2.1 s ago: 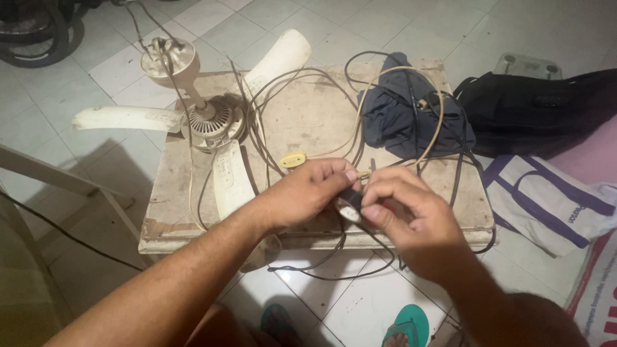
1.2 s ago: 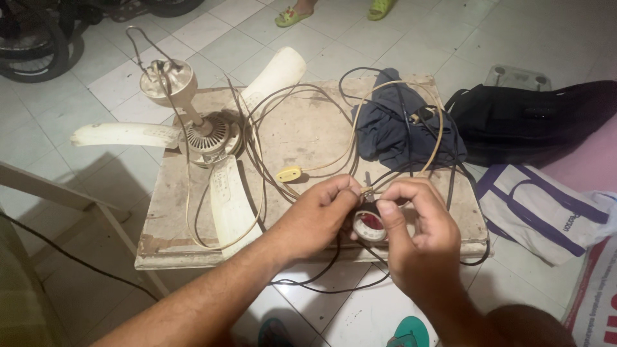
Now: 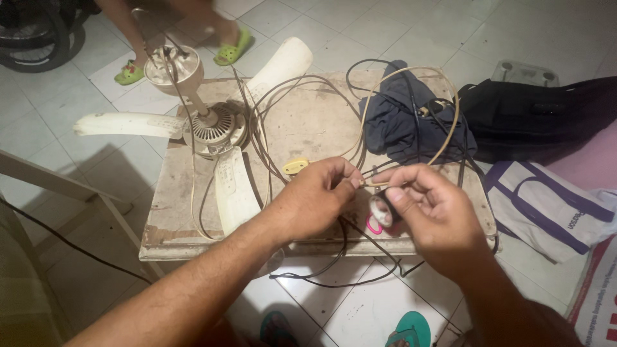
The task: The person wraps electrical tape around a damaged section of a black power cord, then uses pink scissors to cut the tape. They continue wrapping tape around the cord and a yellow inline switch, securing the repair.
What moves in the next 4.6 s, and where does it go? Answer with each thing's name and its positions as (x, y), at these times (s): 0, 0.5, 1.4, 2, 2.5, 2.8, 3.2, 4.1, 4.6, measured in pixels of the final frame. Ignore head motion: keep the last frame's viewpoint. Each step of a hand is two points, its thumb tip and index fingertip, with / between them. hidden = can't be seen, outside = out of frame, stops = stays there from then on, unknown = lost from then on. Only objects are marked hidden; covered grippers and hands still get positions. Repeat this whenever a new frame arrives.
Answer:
roll of black electrical tape: (383, 209) (381, 207) (368, 200) (368, 196) (375, 192) (379, 191) (385, 188) (387, 167) (384, 202)
black power cord: (361, 232) (364, 237) (367, 237) (367, 237) (369, 238) (369, 239) (376, 240) (367, 234) (369, 237)
beige cord with yellow inline switch: (424, 67) (426, 75) (428, 77) (434, 71) (435, 68) (440, 83) (440, 92) (449, 78) (448, 82)
left hand: (357, 183)/(359, 189) (369, 191)/(373, 193) (369, 186)/(372, 189) (368, 182)/(373, 172) (370, 195)/(373, 186) (357, 205)/(378, 190) (374, 205)/(387, 193) (369, 187)/(365, 189) (367, 193)/(372, 197)
right hand: (392, 194)/(381, 187) (383, 197)/(376, 188) (372, 203)/(378, 181) (390, 194)/(387, 185) (390, 197)/(385, 188) (394, 200)/(383, 188) (400, 185)/(389, 192) (394, 194)/(386, 181) (404, 208)/(387, 198)

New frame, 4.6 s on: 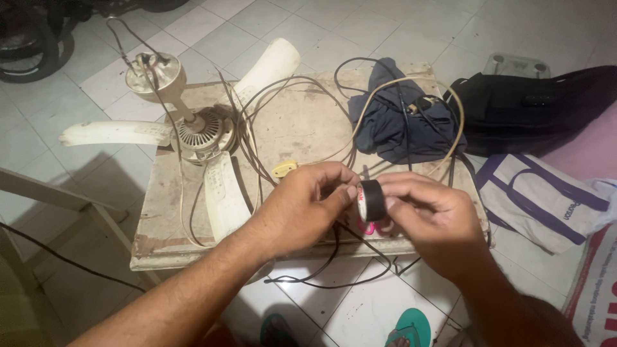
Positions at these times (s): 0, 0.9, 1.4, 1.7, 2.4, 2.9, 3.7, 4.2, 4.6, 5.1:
roll of black electrical tape: (371, 200) (364, 220) (360, 193) (362, 184) (361, 176) (361, 177) (363, 216) (368, 207) (358, 204) (382, 176)
black power cord: (357, 236) (375, 248) (364, 239) (357, 235) (359, 236) (359, 237) (369, 243) (372, 244) (369, 244) (365, 238)
beige cord with yellow inline switch: (428, 78) (435, 66) (432, 63) (435, 58) (436, 73) (436, 78) (452, 84) (453, 86) (445, 93) (442, 100)
left hand: (353, 192)/(359, 196) (360, 217)/(373, 175) (349, 205)/(362, 180) (357, 177)/(345, 193) (356, 167)/(359, 176) (356, 184)/(359, 185) (363, 182)/(360, 194) (368, 222)/(370, 181) (369, 215)/(374, 174) (365, 194)/(348, 181)
right hand: (391, 206)/(374, 196) (380, 208)/(374, 197) (373, 214)/(374, 193) (375, 212)/(377, 198) (376, 206)/(372, 199) (383, 208)/(378, 195) (389, 199)/(394, 189) (391, 200)/(390, 193) (383, 210)/(377, 188) (387, 203)/(383, 191)

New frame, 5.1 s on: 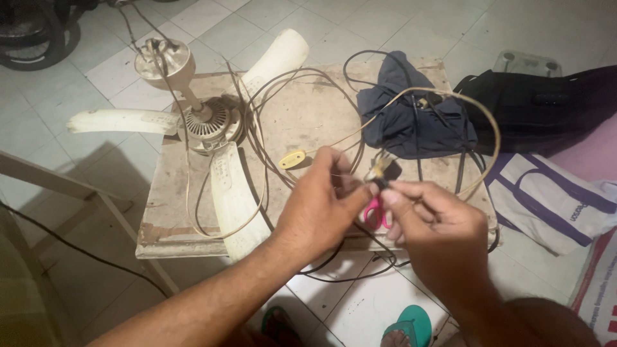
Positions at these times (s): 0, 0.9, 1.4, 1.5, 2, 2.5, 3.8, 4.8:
roll of black electrical tape: (386, 171) (380, 168) (376, 188) (382, 192) (378, 201) (388, 189) (360, 174) (358, 194)
beige cord with yellow inline switch: (450, 93) (431, 96) (410, 105) (409, 104) (409, 108) (402, 106) (404, 109) (411, 110)
left hand: (368, 189)/(350, 176) (360, 176)/(370, 185) (354, 177)/(361, 191) (356, 181)/(365, 196) (349, 182)/(352, 193) (350, 187)/(361, 195) (357, 185)/(343, 204) (332, 196)/(335, 189)
right hand: (390, 199)/(386, 187) (372, 194)/(381, 181) (385, 190)/(386, 168) (389, 188)/(387, 169) (383, 198)/(386, 181) (408, 171)/(391, 167) (372, 191)/(375, 146) (365, 200)/(364, 190)

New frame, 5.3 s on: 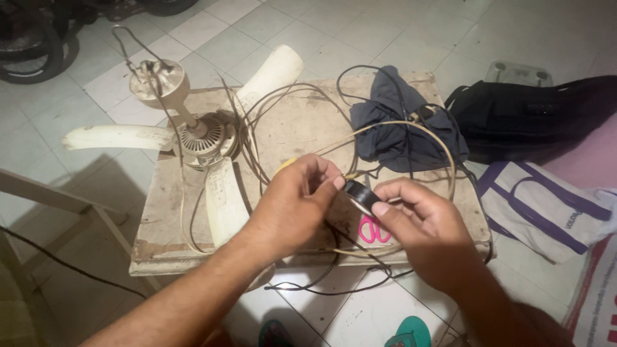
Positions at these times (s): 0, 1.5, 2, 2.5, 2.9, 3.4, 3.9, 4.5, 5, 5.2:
roll of black electrical tape: (362, 198) (364, 177) (368, 194) (352, 193) (362, 199) (381, 190) (381, 167) (364, 179) (354, 180) (354, 190)
left hand: (341, 182)/(340, 187) (357, 197)/(355, 202) (347, 199)/(351, 185) (336, 185)/(331, 189) (338, 184)/(342, 190) (343, 187)/(346, 193) (347, 197)/(350, 195) (354, 191)/(357, 192) (342, 203)/(349, 188) (338, 185)/(337, 185)
right hand: (376, 210)/(368, 204) (371, 209)/(384, 152) (370, 209)/(371, 177) (367, 208)/(369, 195) (360, 224)/(365, 208) (389, 195)/(381, 194) (419, 196)/(382, 165) (369, 208)/(365, 176) (362, 210)/(361, 188) (369, 201)/(370, 195)

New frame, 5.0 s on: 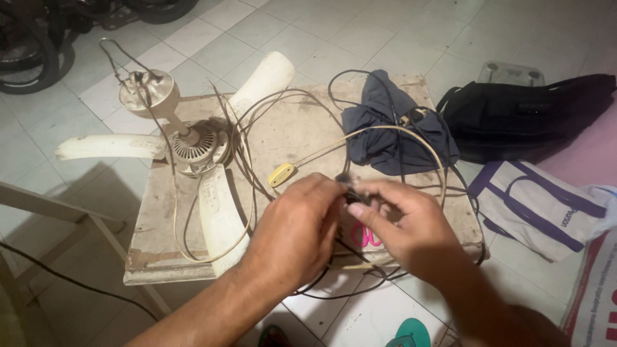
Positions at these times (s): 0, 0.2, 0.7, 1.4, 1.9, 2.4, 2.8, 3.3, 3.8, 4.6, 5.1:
roll of black electrical tape: (346, 185) (347, 194) (355, 198) (373, 186) (384, 158) (389, 152) (376, 160) (353, 179) (359, 189) (349, 198) (348, 208)
black power cord: (352, 251) (348, 248) (344, 249) (333, 241) (341, 247) (356, 253) (350, 250) (351, 249) (348, 249) (348, 248) (343, 250)
left hand: (334, 209)/(340, 193) (330, 190)/(330, 190) (335, 190)/(333, 199) (323, 175)/(321, 180) (341, 194)/(340, 193) (358, 205)/(354, 202) (357, 192)/(362, 197) (348, 189)/(357, 200) (343, 188)/(350, 200) (345, 192)/(340, 207) (332, 190)/(339, 209)
right hand: (355, 215)/(354, 192) (362, 205)/(363, 199) (349, 213)/(350, 202) (377, 195)/(370, 196) (387, 205)/(375, 155) (381, 193)/(382, 143) (378, 196)/(388, 183) (378, 192)/(373, 182) (367, 206)/(373, 189) (364, 209)/(368, 205) (360, 205)/(376, 195)

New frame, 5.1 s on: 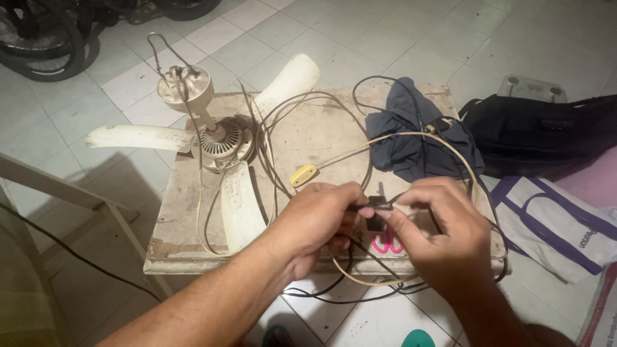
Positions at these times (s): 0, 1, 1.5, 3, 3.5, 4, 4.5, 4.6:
roll of black electrical tape: (376, 214) (384, 200) (390, 206) (380, 181) (380, 199) (383, 206) (388, 207) (391, 214)
left hand: (361, 195)/(367, 214) (367, 189)/(363, 197) (357, 184)/(362, 193) (366, 192)/(355, 163) (349, 208)/(359, 195) (371, 197)/(360, 201) (364, 187)/(366, 200) (369, 194)/(368, 206)
right hand: (388, 212)/(405, 203) (392, 215)/(397, 197) (416, 215)/(408, 201) (392, 207)/(399, 183) (399, 209)/(394, 196) (406, 201)/(414, 191) (386, 214)/(405, 192) (390, 214)/(408, 194)

